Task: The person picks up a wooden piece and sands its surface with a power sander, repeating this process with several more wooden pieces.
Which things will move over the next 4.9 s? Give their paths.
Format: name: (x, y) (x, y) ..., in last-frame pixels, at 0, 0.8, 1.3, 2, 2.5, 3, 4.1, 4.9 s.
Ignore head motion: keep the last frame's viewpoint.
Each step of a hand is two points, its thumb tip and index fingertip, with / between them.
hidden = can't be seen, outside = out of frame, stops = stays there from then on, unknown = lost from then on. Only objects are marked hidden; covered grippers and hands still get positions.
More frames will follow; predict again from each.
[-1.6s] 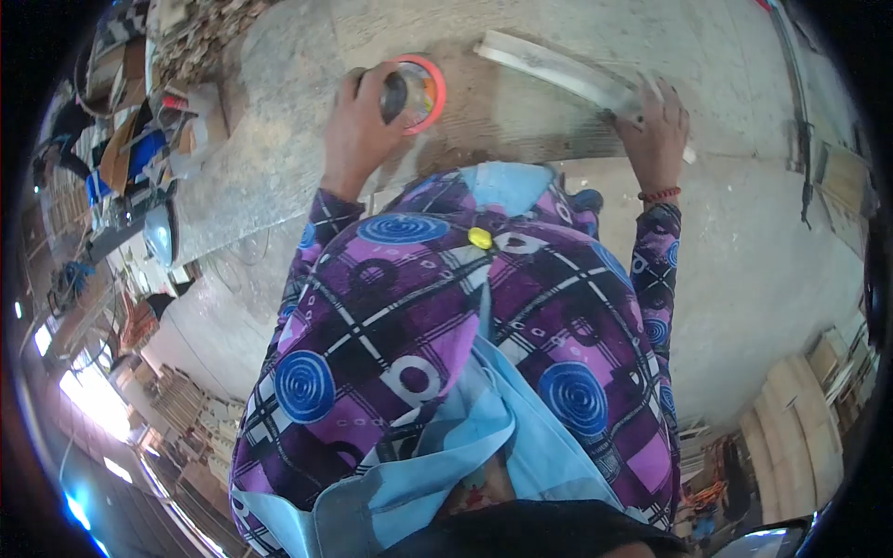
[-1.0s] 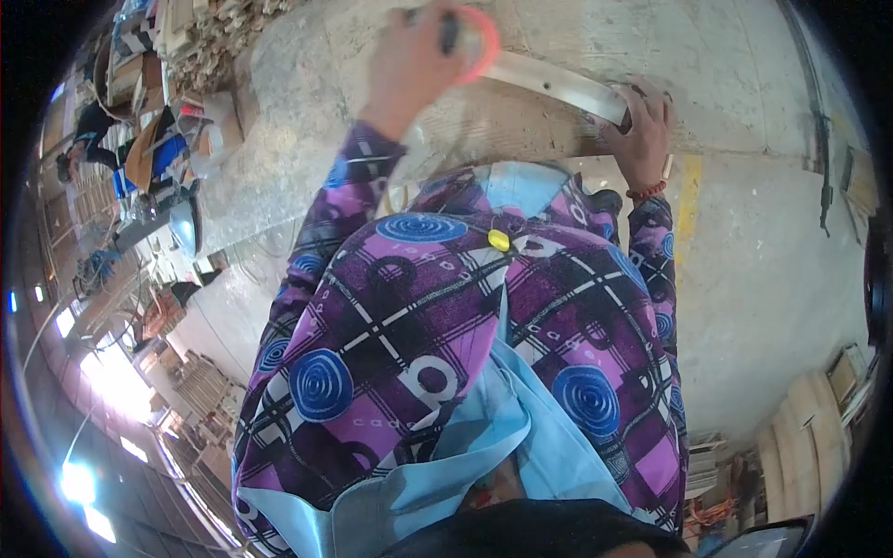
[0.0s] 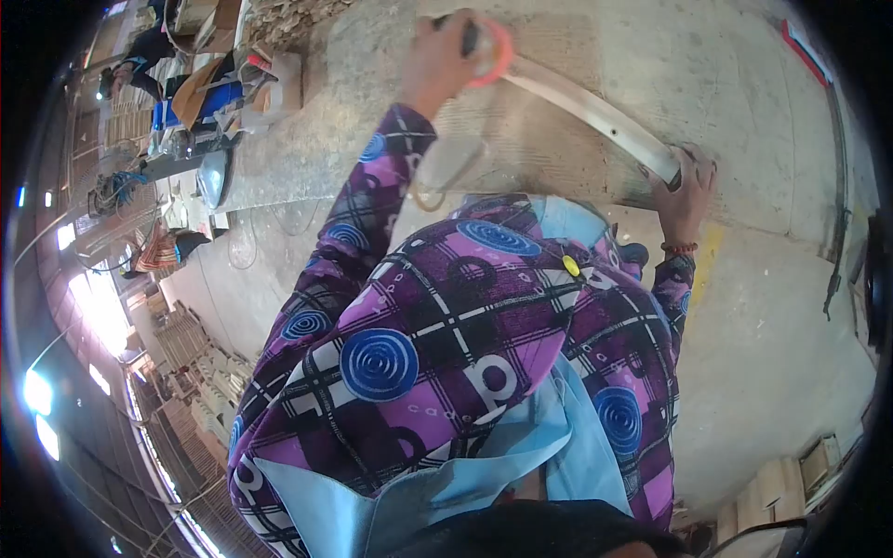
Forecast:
power sander with orange-red pad: (474, 46) (508, 85) (582, 51) (562, 62) (548, 52) (558, 59) (566, 86) (652, 153)
long pale wooden piece: (586, 107) (629, 133) (611, 112) (585, 117) (583, 113) (584, 116) (610, 142) (592, 131)
left hand: (482, 54)/(470, 19) (505, 101)/(499, 51) (581, 56)/(589, 15) (550, 70)/(562, 25) (537, 61)/(549, 16) (557, 70)/(568, 25) (561, 99)/(586, 64) (637, 173)/(681, 176)
right hand: (651, 170)/(673, 148) (697, 235)/(701, 238) (633, 175)/(660, 156) (611, 171)/(632, 149) (614, 168)/(635, 146) (618, 168)/(636, 144) (655, 208)/(680, 188) (656, 206)/(685, 188)

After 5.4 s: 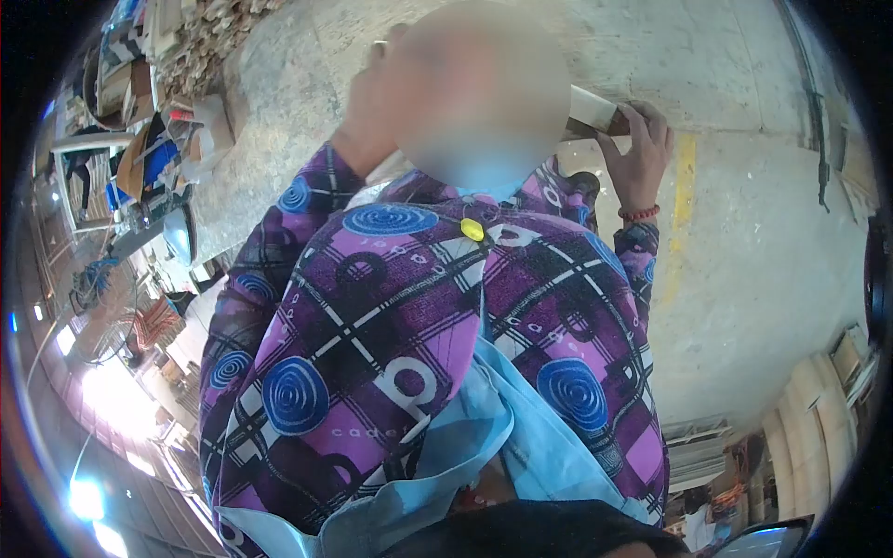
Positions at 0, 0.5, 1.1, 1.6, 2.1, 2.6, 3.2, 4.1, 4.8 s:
power sander with orange-red pad: hidden hidden (410, 33) (413, 32) (400, 28) (417, 31) (353, 29) (400, 100) (406, 99)
long pale wooden piece: (502, 78) (514, 73) (536, 87) (525, 86) (526, 83) (530, 82) (519, 72) (532, 81) (534, 78)
left hand: (439, 84)/(460, 47) (460, 118)/(462, 68) (414, 50)/(406, 1) (406, 47)/outside (397, 36)/outside (412, 45)/outside (364, 40)/(342, 2) (405, 119)/(392, 69) (410, 121)/(394, 74)
right hand: (597, 135)/(619, 101) (555, 105)/(562, 69) (496, 92)/(507, 61) (491, 94)/(501, 62) (492, 94)/(502, 62) (489, 92)/(502, 59) (492, 88)/(502, 55) (506, 92)/(515, 57) (509, 92)/(514, 57)

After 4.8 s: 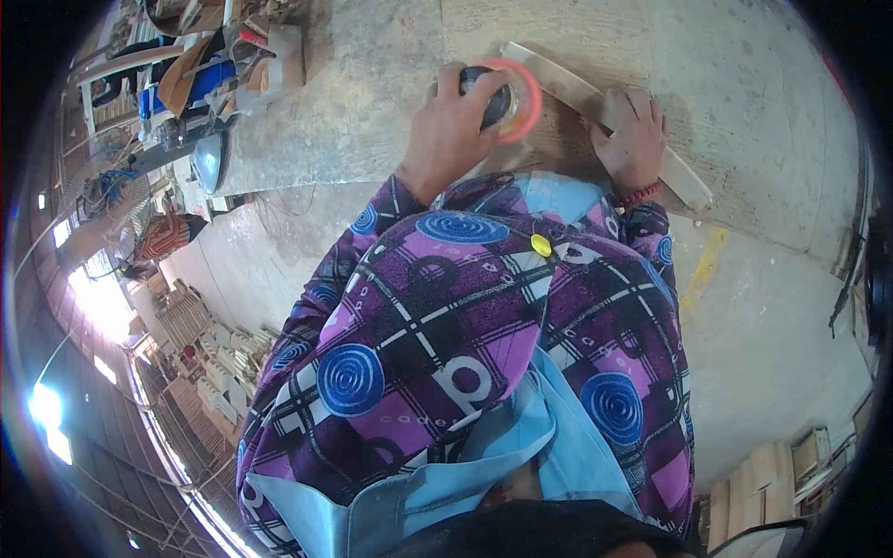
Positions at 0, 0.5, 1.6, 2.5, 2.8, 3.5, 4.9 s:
power sander with orange-red pad: (500, 99) (501, 59) (487, 29) (520, 37) (478, 28) (449, 84) (517, 24)
long pale wooden piece: (617, 117) (616, 114) (604, 119) (610, 119) (601, 113) (624, 78) (603, 113)
left hand: (496, 122)/(497, 72) (504, 76)/(498, 26) (479, 42)/outside (523, 60)/(523, 9) (478, 40)/outside (454, 100)/(436, 54) (511, 34)/outside
right hand: (590, 122)/(605, 91) (612, 130)/(629, 100) (598, 131)/(611, 103) (600, 132)/(615, 103) (600, 130)/(614, 101) (646, 104)/(657, 87) (600, 123)/(619, 116)

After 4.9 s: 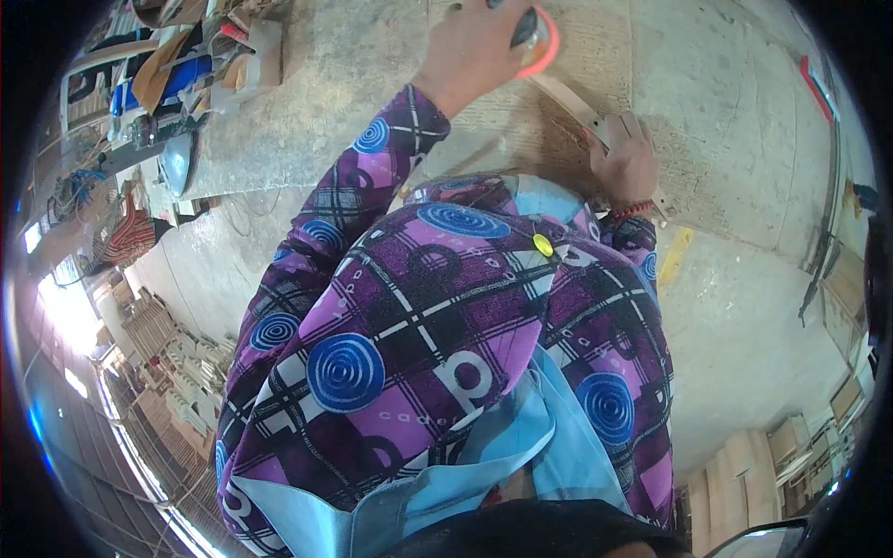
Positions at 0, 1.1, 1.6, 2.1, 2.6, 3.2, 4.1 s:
power sander with orange-red pad: (525, 36) (498, 19) (455, 5) (414, 50) (402, 71) (407, 61) (445, 53)
long pale wooden piece: (592, 123) (593, 119) (591, 123) (598, 119) (585, 119) (568, 84) (686, 74)
left hand: (518, 45)/outside (496, 25)/outside (446, 10)/outside (420, 60)/(396, 12) (407, 80)/(378, 38) (407, 68)/(389, 29) (441, 63)/(427, 16)
right hand: (588, 133)/(606, 126) (590, 131)/(607, 125) (590, 135)/(605, 126) (600, 145)/(605, 110) (548, 117)/(526, 81) (528, 64)/(521, 18) outside

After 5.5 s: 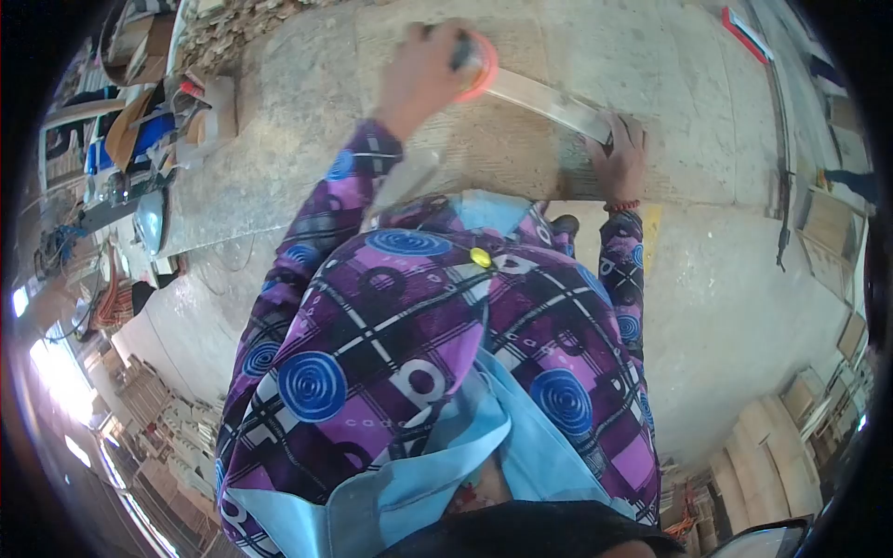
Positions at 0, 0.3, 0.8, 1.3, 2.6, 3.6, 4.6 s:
power sander with orange-red pad: (465, 61) (496, 69) (446, 59) (408, 49) (400, 38) (395, 74) (418, 84)
long pale wooden piece: (530, 95) (505, 87) (514, 95) (515, 102) (516, 104) (519, 101) (527, 99)
left hand: (466, 69)/(461, 25) (501, 83)/(511, 48) (449, 73)/(444, 26) (406, 58)/(393, 17) (398, 45)/(385, 6) (395, 84)/(386, 41) (417, 97)/(412, 53)
right hand: (587, 136)/(603, 110) (588, 142)/(598, 113) (505, 113)/(510, 79) (504, 116)/(511, 84) (502, 117)/(509, 85) (512, 111)/(520, 83) (513, 111)/(524, 82)

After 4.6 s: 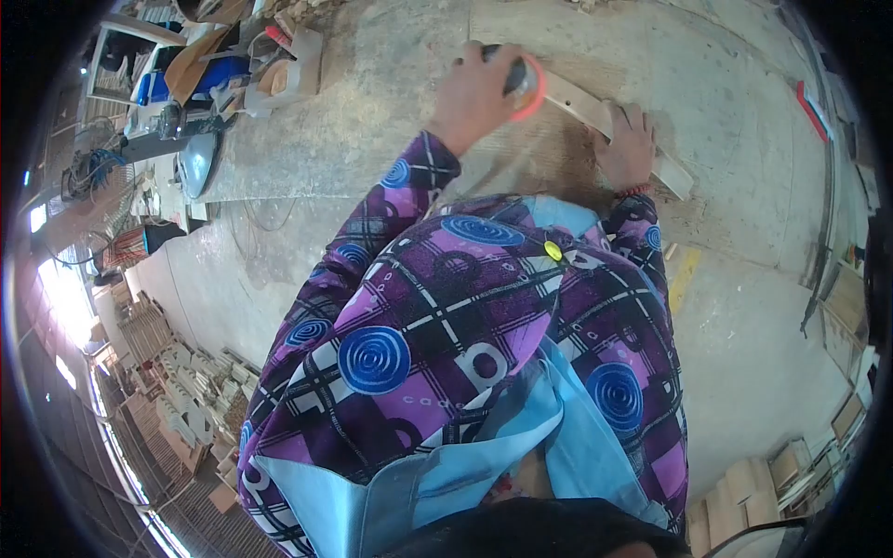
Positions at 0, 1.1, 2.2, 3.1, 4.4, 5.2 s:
power sander with orange-red pad: (515, 81) (460, 108) (458, 110) (463, 113) (568, 116) (630, 138)
long pale wooden piece: (604, 119) (611, 121) (611, 121) (611, 121) (564, 117) (571, 119)
left hand: (511, 93)/(515, 50) (460, 119)/(446, 78) (461, 120)/(443, 74) (461, 119)/(449, 74) (557, 129)/(589, 99) (620, 150)/(660, 129)
right hand: (592, 128)/(606, 103) (465, 464)/(443, 490) (522, 437)/(504, 434) (668, 219)/(676, 210) (626, 170)/(650, 150) (638, 166)/(665, 156)

